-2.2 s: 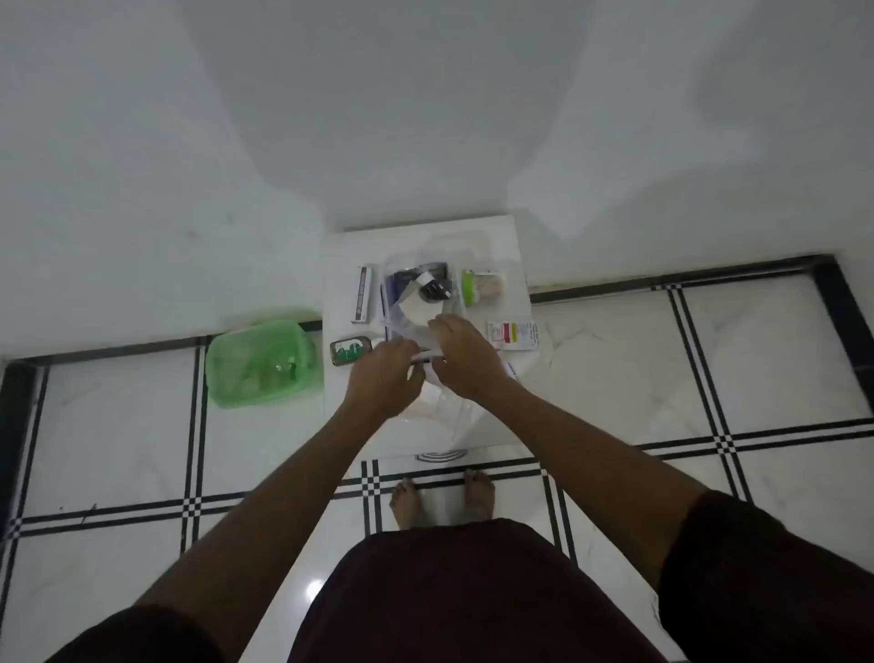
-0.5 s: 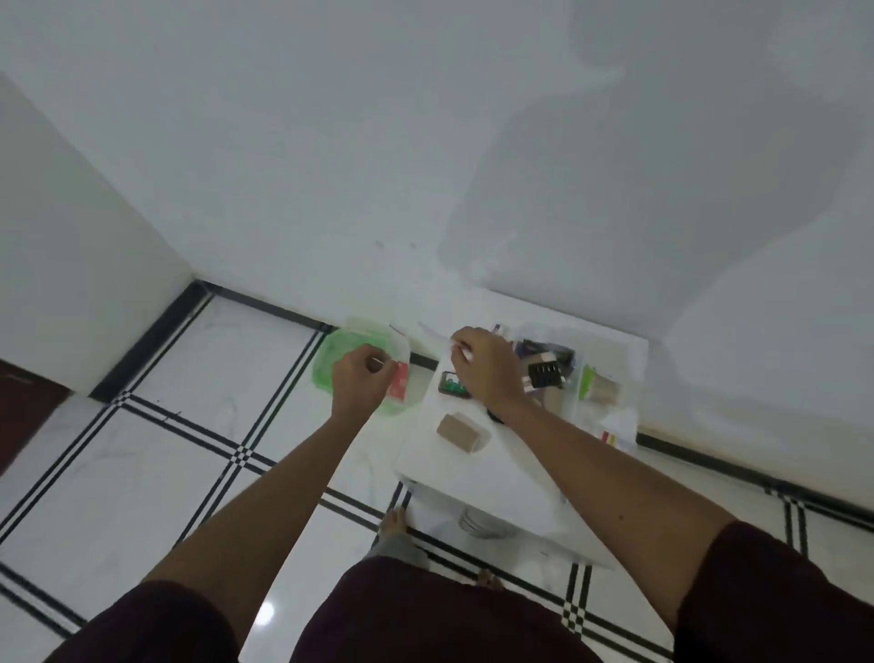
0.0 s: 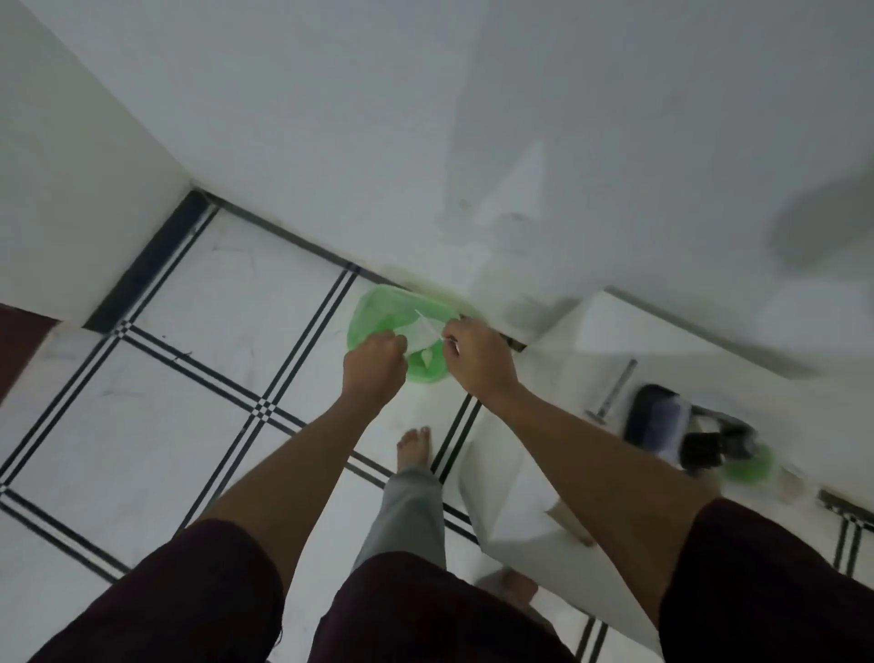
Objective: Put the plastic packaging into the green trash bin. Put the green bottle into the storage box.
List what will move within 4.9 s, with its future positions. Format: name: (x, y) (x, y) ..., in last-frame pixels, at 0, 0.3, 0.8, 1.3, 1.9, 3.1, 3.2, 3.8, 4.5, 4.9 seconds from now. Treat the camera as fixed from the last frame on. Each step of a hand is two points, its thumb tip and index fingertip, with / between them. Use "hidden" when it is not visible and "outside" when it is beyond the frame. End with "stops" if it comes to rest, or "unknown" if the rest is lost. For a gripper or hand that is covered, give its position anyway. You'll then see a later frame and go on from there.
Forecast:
clear plastic wrapper with label: (407, 336) (371, 317) (388, 326) stops
clear plastic wrapper: (432, 335) (400, 300) (413, 310) hidden hidden hidden hidden hidden hidden hidden
green-labeled bottle: (578, 448) (578, 448) (578, 448) (578, 448) hidden (617, 446) (629, 438) (736, 496) (748, 488) (776, 510)
cotton swab jar with green lid: (765, 472) (765, 472) (765, 472) (765, 472) (765, 472) (792, 466) (819, 464) (780, 447) (769, 444) (803, 472)
left hand: (391, 355)/(393, 360) (354, 337)/(367, 332) (371, 387)/(374, 382) (430, 390)/(430, 394) (699, 533)/(687, 515) (580, 457)/(591, 444) (593, 451)/(606, 430) (681, 497)/(695, 485) (712, 488)/(699, 478) (645, 513)/(642, 485)
right hand: (453, 338)/(451, 340) (417, 311)/(417, 320) (410, 366)/(410, 352) (476, 386)/(476, 369) (793, 560)/(781, 526) (787, 500)/(789, 458) (794, 492)/(816, 456) (748, 466)/(766, 423) (733, 453)/(744, 434) (810, 537)/(825, 516)

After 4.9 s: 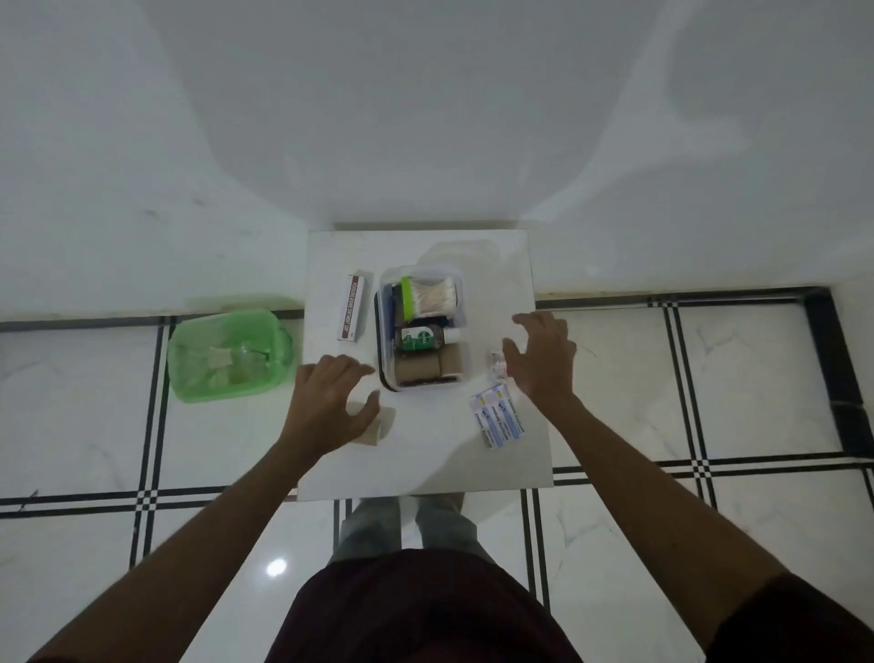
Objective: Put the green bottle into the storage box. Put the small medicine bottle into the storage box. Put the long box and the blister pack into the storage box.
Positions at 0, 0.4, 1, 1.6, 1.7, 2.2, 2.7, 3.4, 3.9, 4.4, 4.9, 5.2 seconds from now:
tan bandage roll: (367, 432) (364, 431) (364, 431) (376, 390) (386, 382) (440, 354) (427, 370) (397, 381) stops
silver medicine pack with red and yellow stripes: (500, 366) (509, 363) (498, 363) (502, 355) (504, 345) (495, 294) (409, 337) (393, 343) stops
long white medicine box: (351, 306) (351, 306) (351, 306) (351, 306) (351, 306) (351, 306) (351, 306) (351, 306) (354, 298) (334, 293) (418, 359) (405, 367)
blue and white blister pack: (496, 416) (496, 416) (496, 416) (496, 416) (496, 416) (496, 416) (496, 416) (496, 416) (485, 405) (476, 385) (487, 333) (423, 327)
left hand: (373, 395)/(367, 374) (346, 462)/(355, 426) (348, 452)/(357, 423) (379, 403)/(373, 373) (387, 390)/(382, 362) (441, 370)/(434, 351) (402, 401)/(410, 391) (348, 335)/(350, 328) (366, 317)/(344, 317) (338, 322)/(329, 318) (402, 369)/(407, 345) (388, 355)/(388, 341)
right hand: (509, 341)/(516, 320) (504, 370)/(525, 345) (488, 367)/(523, 349) (519, 345)/(517, 340) (525, 336)/(524, 329) (523, 289)/(523, 278) (440, 324)/(431, 317) (486, 352)/(494, 338) (472, 411)/(504, 392) (479, 381)/(485, 389) (496, 317)/(503, 324) (434, 305)/(442, 310)

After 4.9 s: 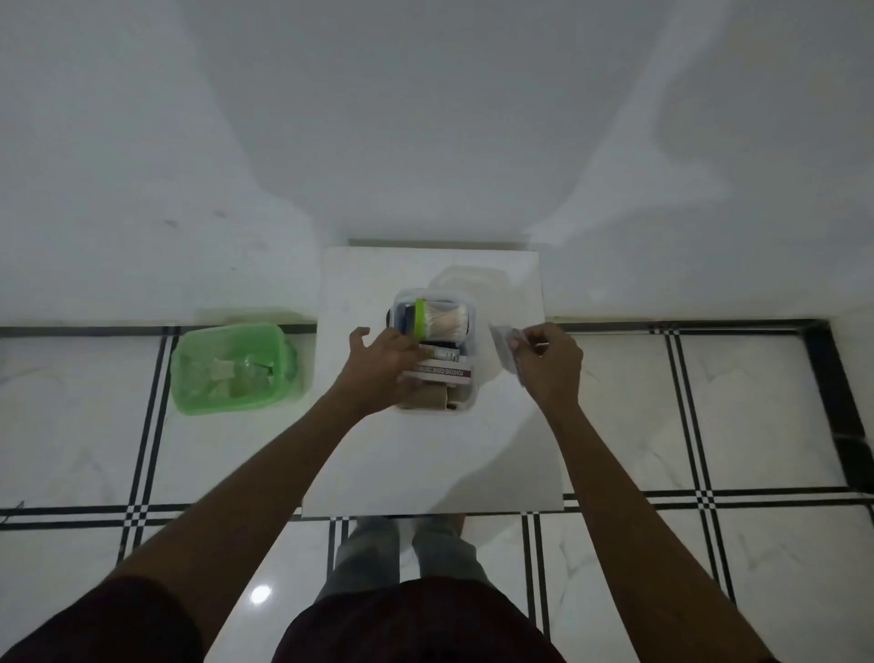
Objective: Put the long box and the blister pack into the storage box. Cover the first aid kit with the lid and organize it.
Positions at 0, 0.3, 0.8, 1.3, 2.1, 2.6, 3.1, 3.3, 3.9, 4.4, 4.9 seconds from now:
long white medicine box: (438, 370) (430, 375) (400, 376) (400, 376) (400, 376) hidden hidden hidden hidden hidden hidden
blue and white blister pack: (507, 347) (450, 337) (405, 368) (410, 368) (410, 368) hidden hidden hidden hidden hidden hidden
black first aid lid: (389, 319) (389, 319) (389, 319) (389, 319) (467, 342) (434, 347) (427, 349) stops
clear plastic storage box: (434, 351) (434, 351) (434, 351) (430, 352) (393, 352) hidden hidden hidden hidden hidden hidden
left hand: (414, 383)/(420, 360) (402, 369)/(402, 354) (363, 384)/(364, 377) (384, 372)/(392, 368) (350, 381)/(359, 372) (379, 365)/(378, 364) (392, 386)/(379, 378) (389, 383)/(377, 375) (389, 395)/(381, 394) (378, 331)/(385, 355) (382, 329)/(381, 336)
right hand: (511, 333)/(518, 341) (452, 320)/(459, 324) (421, 390)/(429, 364) (481, 379)/(489, 372) (486, 341)/(498, 339) (387, 381)/(395, 368) (467, 381)/(474, 381) (459, 382)/(471, 379) (461, 390)/(470, 389) (453, 324)/(460, 339) (461, 322)/(460, 336)

